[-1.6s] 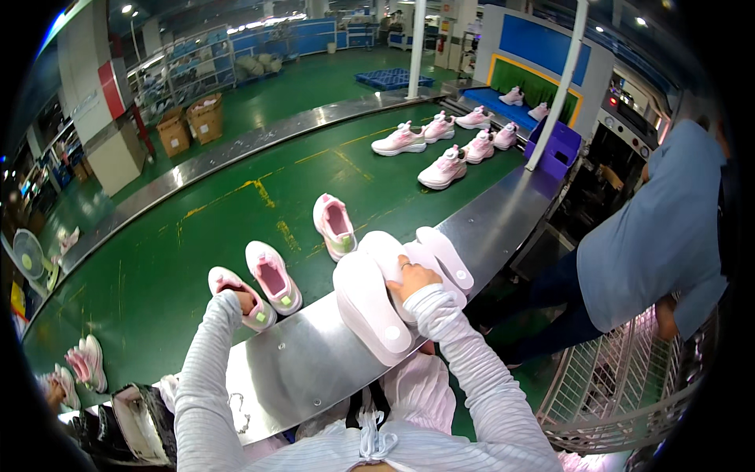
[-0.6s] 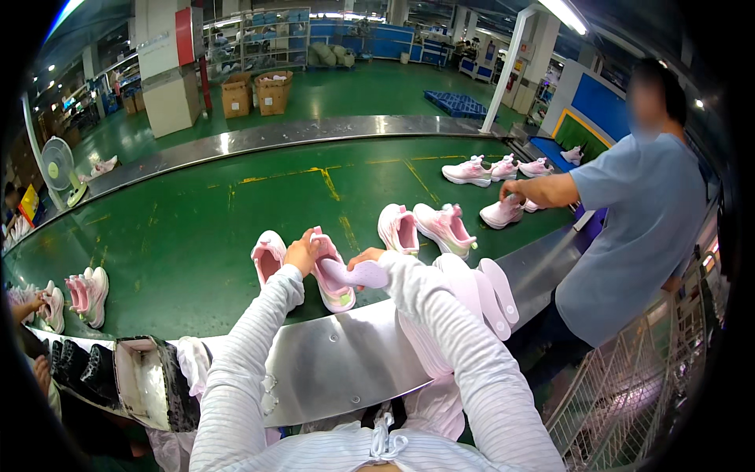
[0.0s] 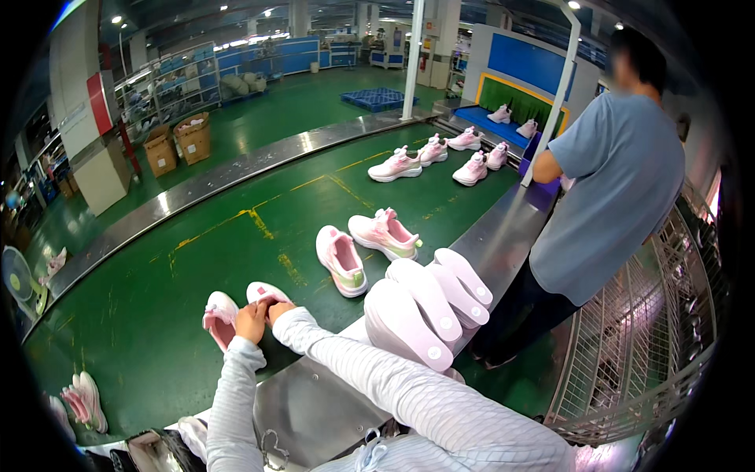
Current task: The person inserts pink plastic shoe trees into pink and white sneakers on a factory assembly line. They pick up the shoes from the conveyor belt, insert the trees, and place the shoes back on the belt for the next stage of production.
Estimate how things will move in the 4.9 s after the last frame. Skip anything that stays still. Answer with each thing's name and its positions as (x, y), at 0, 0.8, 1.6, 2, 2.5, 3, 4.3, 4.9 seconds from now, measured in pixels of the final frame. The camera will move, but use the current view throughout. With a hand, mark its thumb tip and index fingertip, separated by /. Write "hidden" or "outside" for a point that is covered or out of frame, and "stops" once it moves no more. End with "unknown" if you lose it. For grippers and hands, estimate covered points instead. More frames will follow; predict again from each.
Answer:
pink and white sneaker: (269, 301) (268, 311) (272, 323) (278, 320) (281, 316) (273, 320) stops
pink and white sneaker: (341, 261) (341, 261) (341, 261) (341, 261) (341, 261) (349, 277) (328, 277) (330, 288)
pale pink insole: (407, 321) (407, 321) (407, 321) (407, 321) (438, 298) (446, 292) hidden hidden
pale pink insole: (425, 296) (425, 296) (425, 296) (425, 296) (425, 296) (425, 296) (425, 296) (443, 262)
left hand: (263, 306)/(264, 308) (252, 307)/(252, 307) (271, 331)/(262, 321) (285, 342)/(278, 334) (286, 316)/(278, 312) (366, 302)/(361, 290) (314, 282)/(314, 276) (320, 268)/(326, 272)
right hand: (266, 317)/(272, 314) (265, 338)/(262, 325) (369, 367)/(371, 344) (384, 353)/(385, 334) (449, 300)/(455, 268) (460, 307)/(462, 279) (316, 291)/(320, 286) (448, 273)/(457, 251)

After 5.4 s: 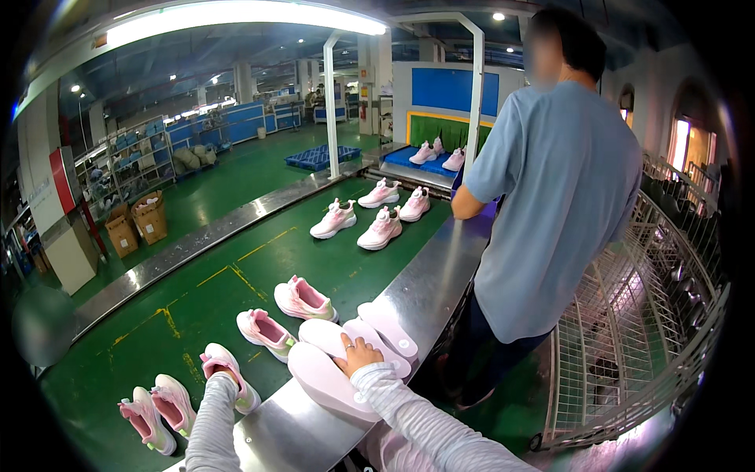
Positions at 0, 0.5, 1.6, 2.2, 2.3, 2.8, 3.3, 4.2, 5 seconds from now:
pink and white sneaker: (230, 378) (228, 377) (214, 375) stops
pink and white sneaker: (267, 334) (267, 334) (254, 354) (246, 343) (252, 351) (250, 350) (258, 356) (251, 363) (233, 357)
pale pink insole: (340, 343) (345, 339) (239, 360) hidden hidden hidden hidden hidden hidden
pale pink insole: (330, 379) (330, 379) (330, 379) (330, 379) (330, 379) (330, 379) (330, 379) (330, 379) (350, 343)
left hand: (197, 358)/(219, 367) (228, 369)/(220, 370) (250, 347)/(231, 330) (244, 345)/(239, 341) (247, 346)/(242, 342) (243, 345)/(236, 342) (240, 361)/(236, 355) (253, 380)/(249, 379) (292, 332)/(285, 322)
right hand: (336, 360)/(346, 336) (352, 359)/(360, 332) (279, 346)/(285, 348) (251, 353)/(255, 349) (249, 352)/(251, 346) (239, 357)/(239, 349) (363, 364)/(358, 341) (360, 363)/(358, 340) (383, 369)/(377, 336)

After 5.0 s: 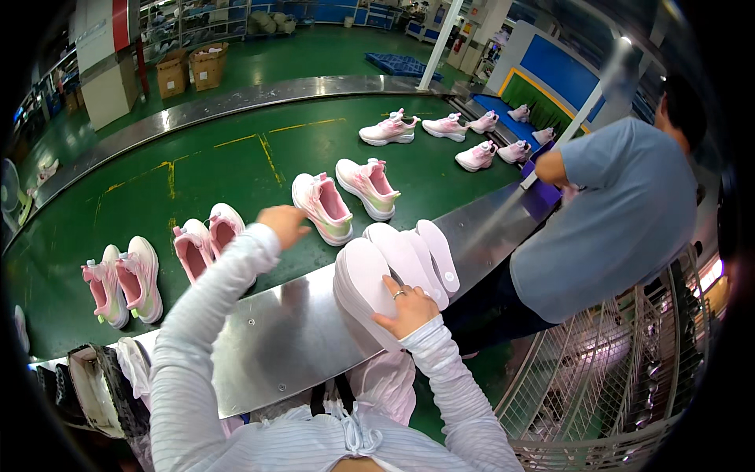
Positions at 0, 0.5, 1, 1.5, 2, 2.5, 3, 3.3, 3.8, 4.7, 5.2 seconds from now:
pink and white sneaker: (322, 208) (292, 226) (288, 231) (289, 231) (285, 232) (280, 220) (281, 226) (285, 233) (276, 236) (281, 224) (281, 224)
pink and white sneaker: (367, 188) (367, 188) (367, 188) (367, 188) (367, 188) (367, 188) (367, 188) (367, 188) (367, 188) (367, 188) (339, 210)
pale pink insole: (372, 287) (375, 285) (358, 273) (315, 233) hidden hidden hidden hidden hidden hidden hidden
pale pink insole: (399, 260) (399, 260) (399, 260) (399, 260) (399, 260) (399, 260) (399, 260) (399, 260) (399, 260) (399, 260) (412, 241)
left hand: (302, 233)/(298, 219) (309, 251)/(302, 247) (284, 212)/(279, 205) (283, 198)/(277, 209) (282, 213)/(276, 217) (276, 216)/(270, 222) (267, 206)/(258, 196) (275, 224)/(272, 219) (267, 230)/(263, 223) (320, 227)/(312, 222) (363, 230)/(343, 228)
right hand: (381, 317)/(392, 279) (392, 318)/(395, 286) (385, 306)/(382, 289) (335, 242)/(338, 241) (303, 238)/(306, 234) (272, 229)/(276, 228) (282, 246)/(280, 246) (399, 261)/(407, 241) (390, 264)/(403, 246) (399, 262)/(411, 242) (423, 258)/(434, 232)

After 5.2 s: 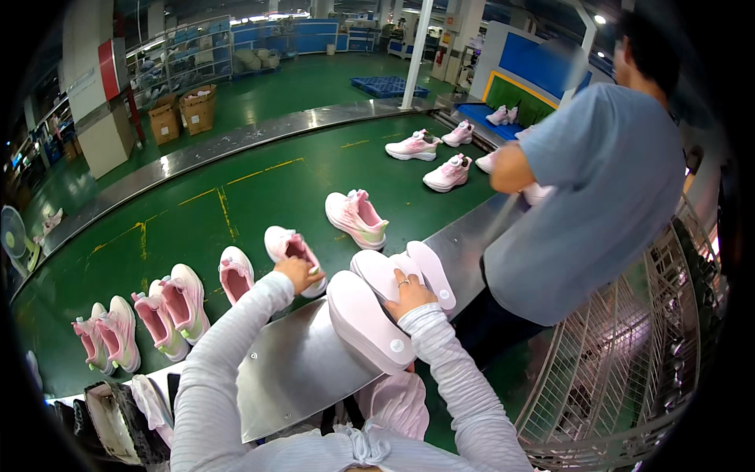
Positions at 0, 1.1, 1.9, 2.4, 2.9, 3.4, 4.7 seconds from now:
pink and white sneaker: (295, 258) (283, 271) (282, 261) (283, 267) (273, 271) (276, 273) (274, 265)
left hand: (324, 277)/(305, 276) (274, 251)/(272, 253) (276, 257)/(275, 257) (293, 270)/(285, 266) (274, 290)/(273, 286) (277, 290)/(280, 289) (260, 287)/(251, 275)
right hand: (389, 304)/(401, 272) (291, 272)/(299, 270) (274, 270)/(278, 262) (378, 298)/(383, 273) unknown

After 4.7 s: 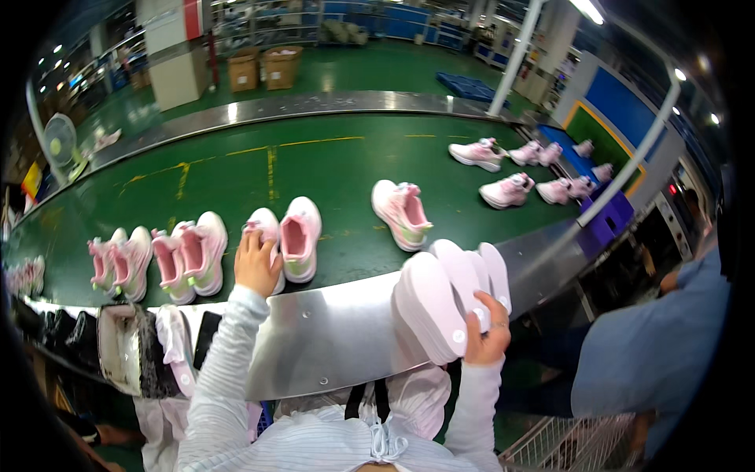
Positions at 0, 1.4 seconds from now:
left hand: (279, 257)/(273, 243) (268, 263)/(256, 247)
right hand: (471, 316)/(478, 299) (433, 296)/(446, 263)

